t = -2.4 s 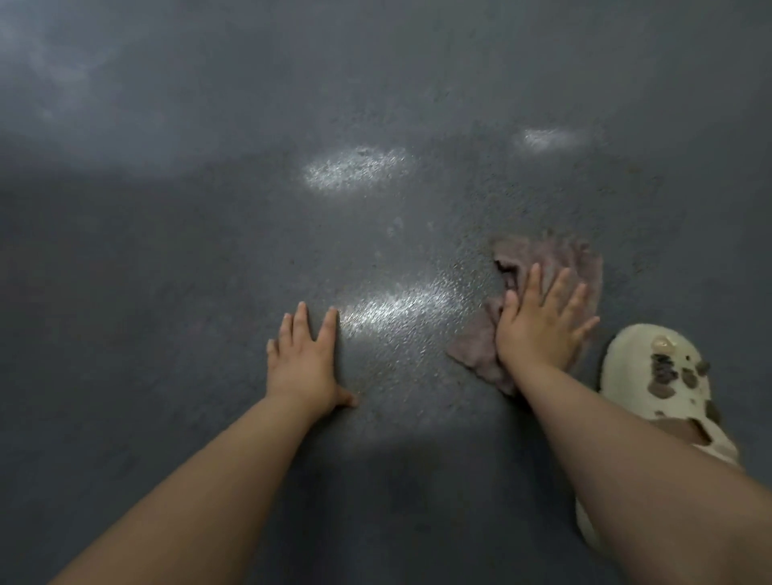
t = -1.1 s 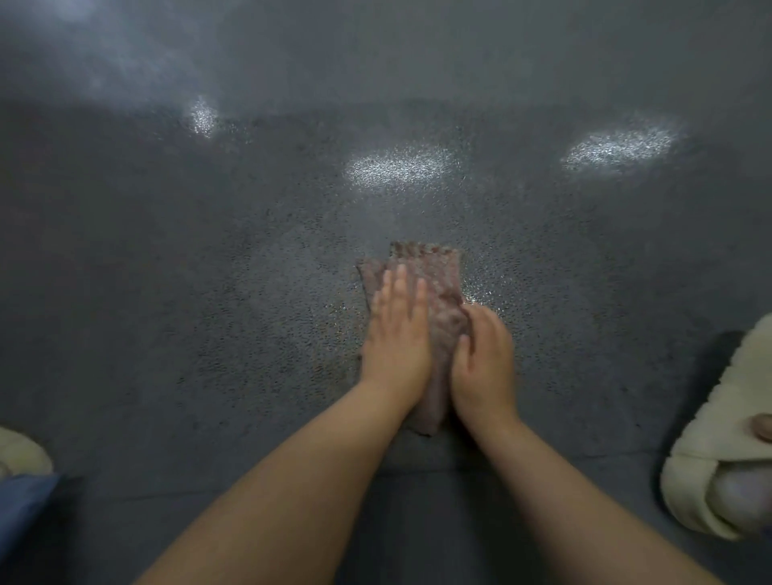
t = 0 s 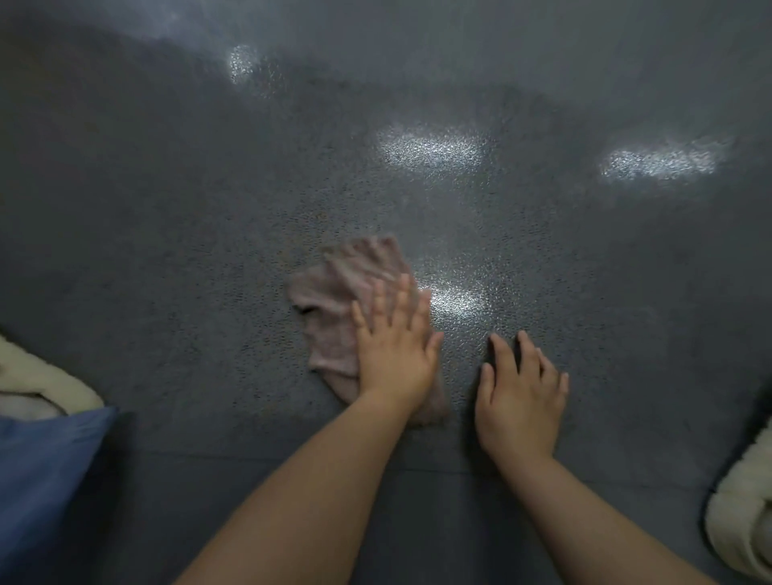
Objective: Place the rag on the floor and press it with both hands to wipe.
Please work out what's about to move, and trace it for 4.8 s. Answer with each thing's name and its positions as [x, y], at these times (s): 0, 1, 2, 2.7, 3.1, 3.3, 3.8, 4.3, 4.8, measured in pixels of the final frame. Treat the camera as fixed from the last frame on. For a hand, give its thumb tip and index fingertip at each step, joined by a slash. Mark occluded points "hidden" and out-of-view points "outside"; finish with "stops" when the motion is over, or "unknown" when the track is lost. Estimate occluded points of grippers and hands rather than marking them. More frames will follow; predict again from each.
pinkish-brown rag: [362, 326] [272, 315] [172, 275] [190, 261] [103, 256] [111, 260] [111, 260] [148, 247] [26, 208]
left hand: [439, 330]/[418, 292] [329, 309]/[309, 271] [201, 252]/[183, 218] [187, 265]/[183, 215] [20, 271]/[50, 189] outside [4, 272]/[38, 202] [195, 264]/[195, 203] [47, 196]/[22, 150]
right hand: [485, 367]/[491, 347] [452, 348]/[492, 336] [297, 315]/[320, 282] [295, 325]/[311, 305] [71, 332]/[117, 311] [8, 342]/[71, 318] [128, 320]/[168, 298] [195, 277]/[216, 250] [145, 261]/[183, 231]

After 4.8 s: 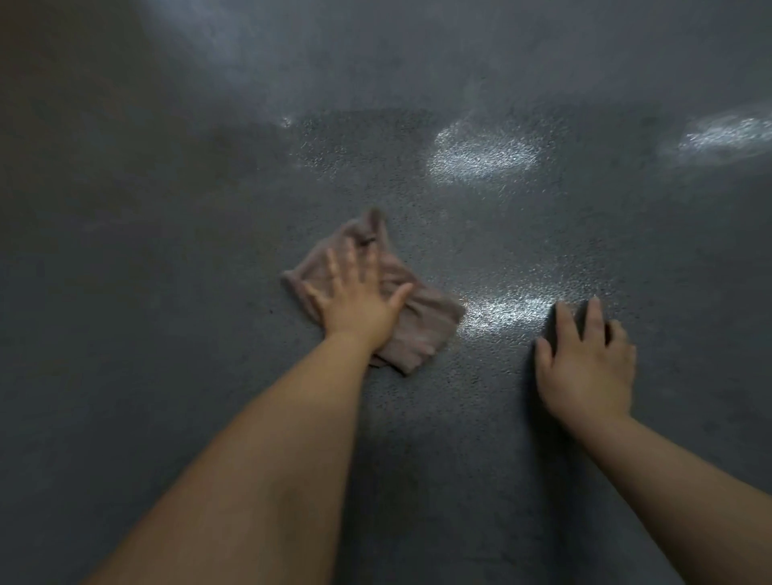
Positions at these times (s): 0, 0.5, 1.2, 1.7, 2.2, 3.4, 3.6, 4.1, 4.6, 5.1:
pinkish-brown rag: [374, 296] [327, 338] [359, 305] [417, 373] [423, 366] [323, 229] [256, 237] [216, 253] [345, 198] [206, 234]
left hand: [408, 282]/[369, 239] [303, 285]/[265, 251] [263, 243]/[257, 249] [327, 318]/[316, 341] [412, 350]/[439, 308] [328, 199]/[312, 168] [244, 199]/[219, 179] [227, 204]/[193, 191] [391, 170]/[381, 139] [188, 209]/[156, 205]
right hand: [541, 338]/[563, 300] [482, 340]/[483, 328] [440, 298]/[447, 298] [524, 366]/[521, 370] [537, 350]/[534, 327] [351, 252]/[361, 220] [350, 256]/[359, 221] [368, 255]/[371, 223] [403, 250]/[412, 212] [403, 252]/[411, 213]

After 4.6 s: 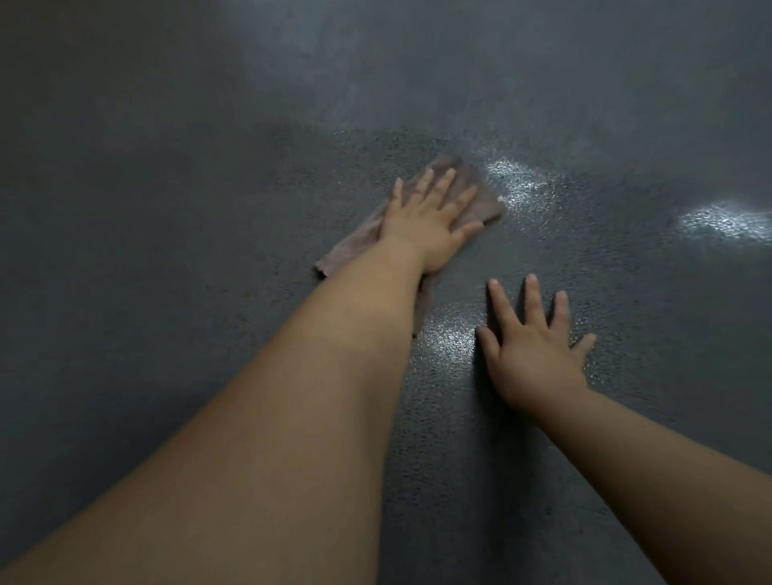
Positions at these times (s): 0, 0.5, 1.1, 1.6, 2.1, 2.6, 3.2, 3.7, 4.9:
pinkish-brown rag: [410, 235] [235, 239] [483, 374] [159, 450] [405, 513] [274, 526] outside [397, 565] outside
left hand: [476, 218]/[468, 178] [223, 209]/[185, 194] [510, 352]/[500, 298] [144, 423]/[99, 399] [419, 463]/[396, 404] [264, 487]/[220, 448] outside [431, 491]/[375, 445] outside
right hand: [478, 320]/[493, 275] [478, 322]/[492, 275] [544, 429]/[558, 377] [483, 473]/[510, 413] [516, 530]/[528, 460] [538, 571]/[541, 494] outside/[547, 516] outside/[573, 519] outside

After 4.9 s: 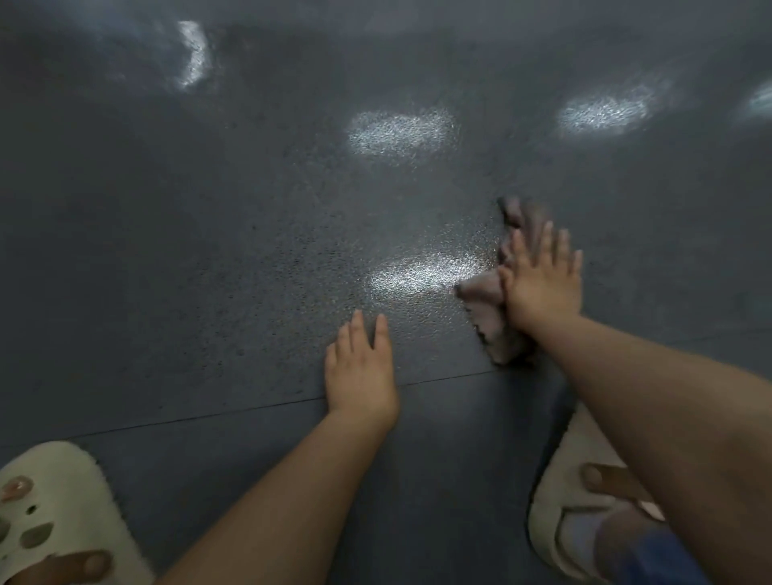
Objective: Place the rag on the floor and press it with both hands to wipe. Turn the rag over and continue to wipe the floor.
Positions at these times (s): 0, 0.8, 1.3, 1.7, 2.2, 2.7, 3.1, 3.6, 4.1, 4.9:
pinkish-brown rag: [513, 286] [538, 285] [430, 318] [597, 271] [505, 347] [635, 400] outside outside [712, 456] [603, 321]
left hand: [389, 381]/[374, 302] [403, 399]/[348, 309] [399, 399]/[347, 310] [397, 370]/[384, 306] [492, 381]/[450, 331] [622, 387]/[611, 400] outside outside/[764, 412] [662, 404]/[636, 392] [578, 381]/[551, 341]
right hand: [501, 264]/[517, 226] [513, 296]/[512, 269] [397, 366]/[385, 351] [563, 282]/[565, 249] [474, 381]/[453, 346] [660, 334]/[616, 345] outside outside [745, 420]/outside [611, 342]/[594, 297]

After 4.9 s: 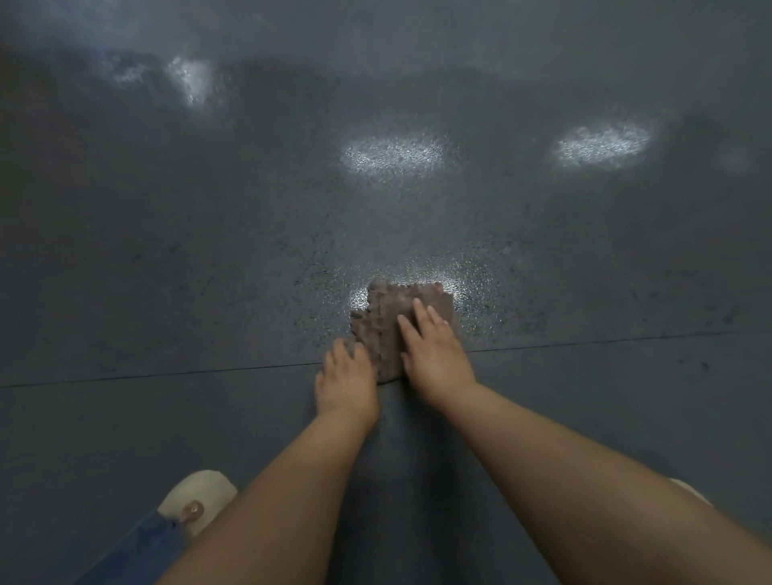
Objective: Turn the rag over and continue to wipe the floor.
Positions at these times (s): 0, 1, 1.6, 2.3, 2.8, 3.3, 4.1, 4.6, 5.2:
pinkish-brown rag: [402, 327] [520, 301] [614, 277] [405, 271] [615, 261] [574, 287] [635, 258] [745, 247] [652, 318]
left hand: [369, 379]/[356, 342] [451, 389]/[423, 319] [489, 375]/[471, 296] unknown
right hand: [404, 346]/[399, 306] [476, 309]/[489, 272] [567, 264]/[592, 243] [383, 307]/[362, 277] [575, 259]/[585, 232] [549, 306]/[534, 275] [598, 262]/[599, 233] [706, 233]/[719, 215] [620, 330]/[616, 297]

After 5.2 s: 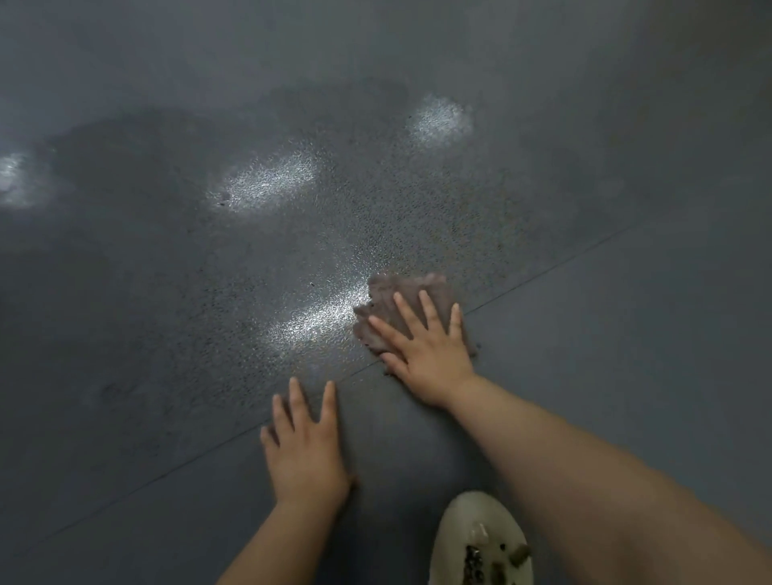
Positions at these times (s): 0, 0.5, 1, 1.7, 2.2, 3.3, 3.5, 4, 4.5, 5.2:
pinkish-brown rag: [410, 321] [478, 346] [513, 303] [327, 437] [403, 390] [229, 495] outside [173, 511] [173, 556] [197, 516]
left hand: [361, 467]/[327, 373] [352, 488]/[324, 381] [351, 488]/[323, 381] [257, 561]/[226, 473] outside/[231, 518] outside outside outside outside outside
right hand: [379, 349]/[374, 310] [428, 333]/[453, 303] [469, 313]/[483, 281] [271, 480]/[284, 418] [362, 411]/[372, 363] [165, 530]/[182, 465] outside [115, 565]/[120, 496] outside/[136, 550] [154, 566]/[161, 498]

